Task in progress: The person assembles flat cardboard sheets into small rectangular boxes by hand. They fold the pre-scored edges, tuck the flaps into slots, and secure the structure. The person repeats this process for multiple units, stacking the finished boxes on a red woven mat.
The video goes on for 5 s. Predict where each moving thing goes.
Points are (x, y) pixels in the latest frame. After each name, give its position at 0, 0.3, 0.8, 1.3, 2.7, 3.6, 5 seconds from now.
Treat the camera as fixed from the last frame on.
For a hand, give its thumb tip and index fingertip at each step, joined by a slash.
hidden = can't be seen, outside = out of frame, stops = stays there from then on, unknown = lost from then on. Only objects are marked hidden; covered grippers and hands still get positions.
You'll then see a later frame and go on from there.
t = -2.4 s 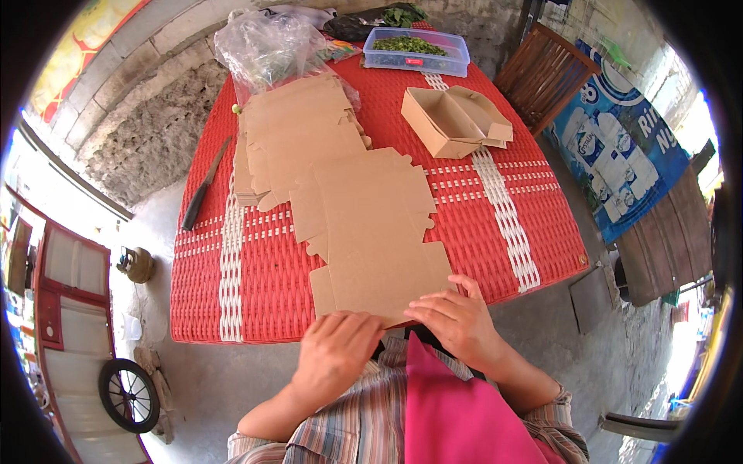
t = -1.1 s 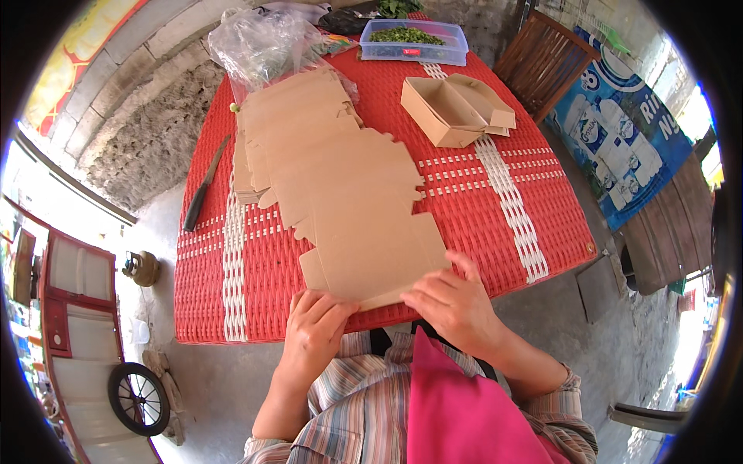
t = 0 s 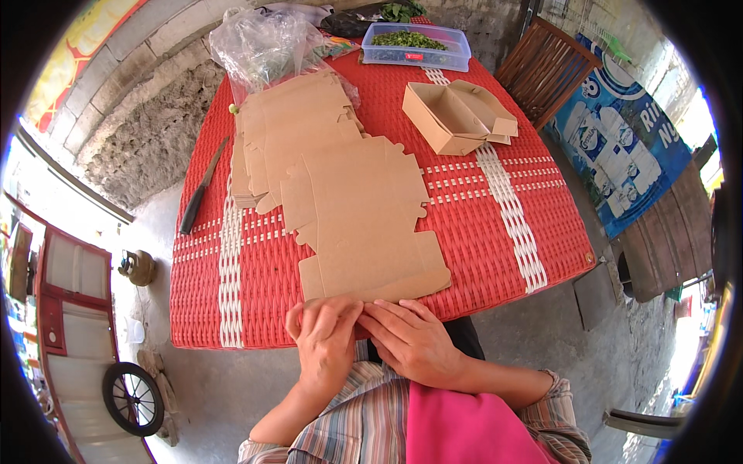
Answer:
brown cardboard box blank: (363, 223) (364, 225) (364, 226) (361, 227) (387, 250) (406, 282) (399, 250)
left hand: (349, 325)/(355, 304) (363, 344)/(358, 313) (335, 340)/(337, 312) (327, 324)/(319, 307) (340, 305)/(305, 264) (343, 340)/(351, 332) (370, 311)/(374, 282)
right hand: (380, 342)/(364, 319) (379, 345)/(364, 318) (427, 311)/(414, 286) (445, 319)/(463, 250) (453, 288)/(452, 259) (462, 328)/(448, 313) (428, 314)/(413, 296)

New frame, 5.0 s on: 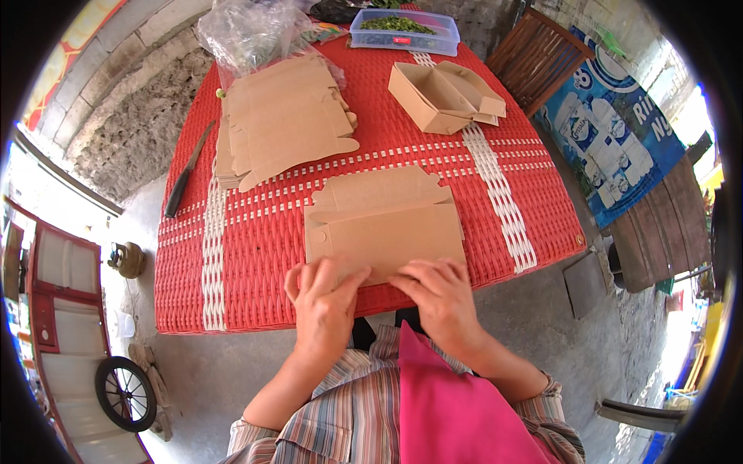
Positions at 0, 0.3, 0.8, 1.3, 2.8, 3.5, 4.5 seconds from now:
left hand: (354, 291)/(357, 261) (364, 315)/(367, 283) (342, 319)/(345, 288) (330, 303)/(319, 272) (356, 273)/(307, 228) (370, 316)/(373, 286) (330, 300)/(316, 274)
right hand: (413, 293)/(397, 274) (390, 315)/(379, 282) (420, 297)/(410, 277) (454, 276)/(458, 247) (443, 258)/(466, 240) (391, 316)/(386, 283) (448, 290)/(459, 266)

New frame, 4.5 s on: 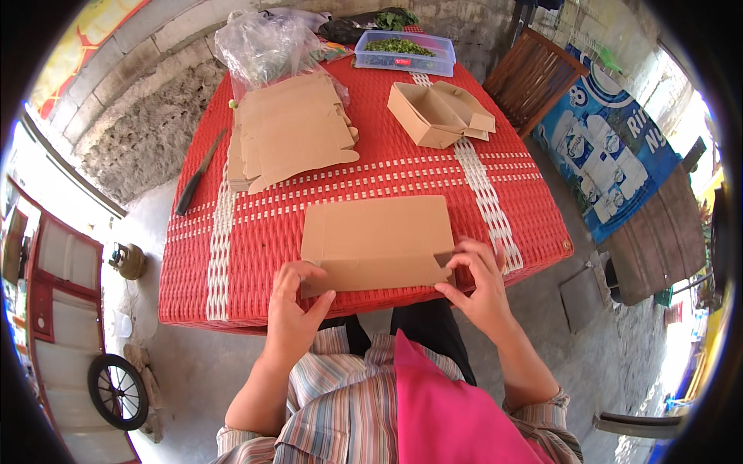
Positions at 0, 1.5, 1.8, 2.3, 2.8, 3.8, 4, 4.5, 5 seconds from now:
brown cardboard box blank: (377, 244) (375, 220) (375, 210) (377, 209) (378, 210) (322, 261) stops
left hand: (326, 297)/(315, 272) (339, 256)/(295, 209) (351, 259)/(311, 195) (357, 291)/(364, 268) (344, 294)/(342, 269) (313, 348)/(238, 270) (298, 301)/(250, 265) (238, 297)/(224, 280) (326, 337)/(331, 293)
right hand: (438, 290)/(448, 268) (429, 250)/(461, 198) (428, 251)/(446, 198) (374, 306)/(377, 271) (413, 287)/(416, 266) (393, 323)/(372, 306) (385, 333)/(376, 296) (404, 320)/(387, 298) (405, 310)/(404, 293)

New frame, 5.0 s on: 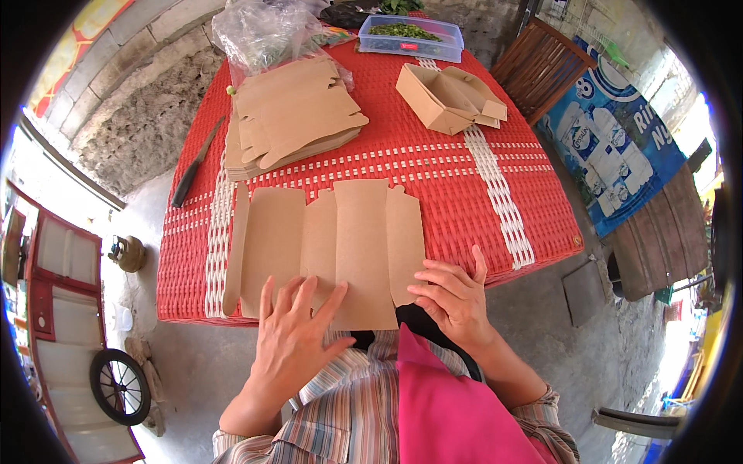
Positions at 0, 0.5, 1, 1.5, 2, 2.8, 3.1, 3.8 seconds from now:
brown cardboard box blank: (326, 252) (325, 249) (322, 241) (323, 243) (320, 245) (391, 235) (389, 236) (386, 230)
left hand: (331, 334)/(336, 288) (358, 304)/(352, 288) (353, 278)/(357, 250) (380, 311)/(392, 274) (352, 325)/(346, 281) (376, 315)/(385, 278) (335, 319)/(343, 278) (340, 293)/(335, 282)
right hand: (414, 306)/(413, 288) (414, 277)/(426, 276) (414, 254)/(420, 242) (414, 299)/(406, 273) (429, 283)/(423, 270) (396, 322)/(383, 300) (414, 306)/(396, 290) (389, 278)/(386, 261)

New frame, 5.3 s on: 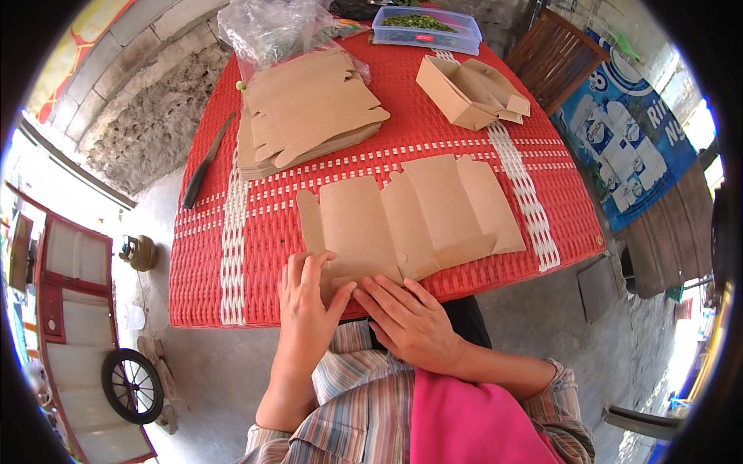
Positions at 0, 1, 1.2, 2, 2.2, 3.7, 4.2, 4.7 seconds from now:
brown cardboard box blank: (406, 225) (406, 230) (407, 229) (403, 223) (404, 224) (354, 247) stops
left hand: (346, 284)/(332, 258) (320, 318)/(319, 300) (322, 298)/(315, 290) (322, 291)/(321, 253) (322, 292)/(314, 251) (386, 305)/(389, 281) (398, 274)/(383, 275) (403, 273)/(385, 268)
right hand: (379, 325)/(361, 292) (391, 311)/(377, 288) (390, 312)/(376, 288) (390, 310)/(376, 290) (388, 314)/(381, 290) (466, 290)/(456, 280) (456, 263)/(457, 246) (460, 298)/(448, 278)

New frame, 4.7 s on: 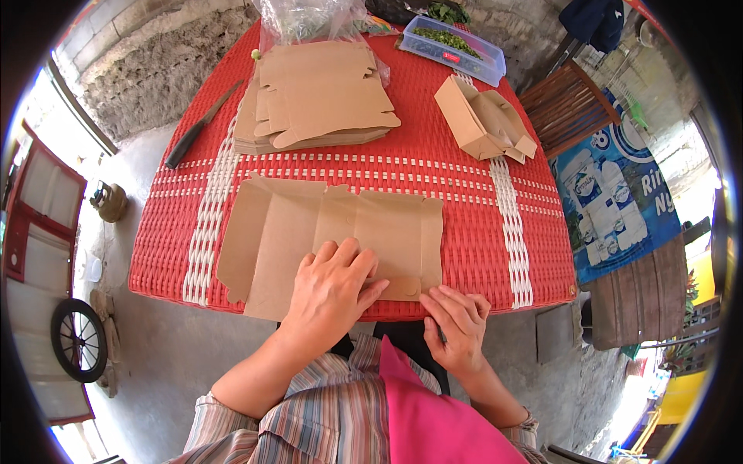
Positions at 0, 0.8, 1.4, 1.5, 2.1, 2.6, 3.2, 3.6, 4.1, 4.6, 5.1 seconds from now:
brown cardboard box blank: (333, 244) (333, 243) (343, 240) (356, 243) (382, 241) stops
left hand: (380, 284)/(363, 275) (366, 286)/(356, 272) (302, 322)/(306, 284) (311, 320)/(318, 292) (345, 277)/(345, 257) (353, 298)/(374, 284) (358, 304)/(379, 285) (351, 310)/(378, 287) (296, 337)/(303, 294) (296, 283)/(289, 268) (304, 312)/(301, 281)
right hand: (430, 318)/(423, 297) (401, 320)/(392, 296) (414, 314)/(411, 291) (419, 314)/(419, 291) (394, 298)/(385, 281) (401, 286)/(395, 265) (399, 322)/(384, 299) (403, 320)/(382, 294) (399, 311)/(382, 292) stops

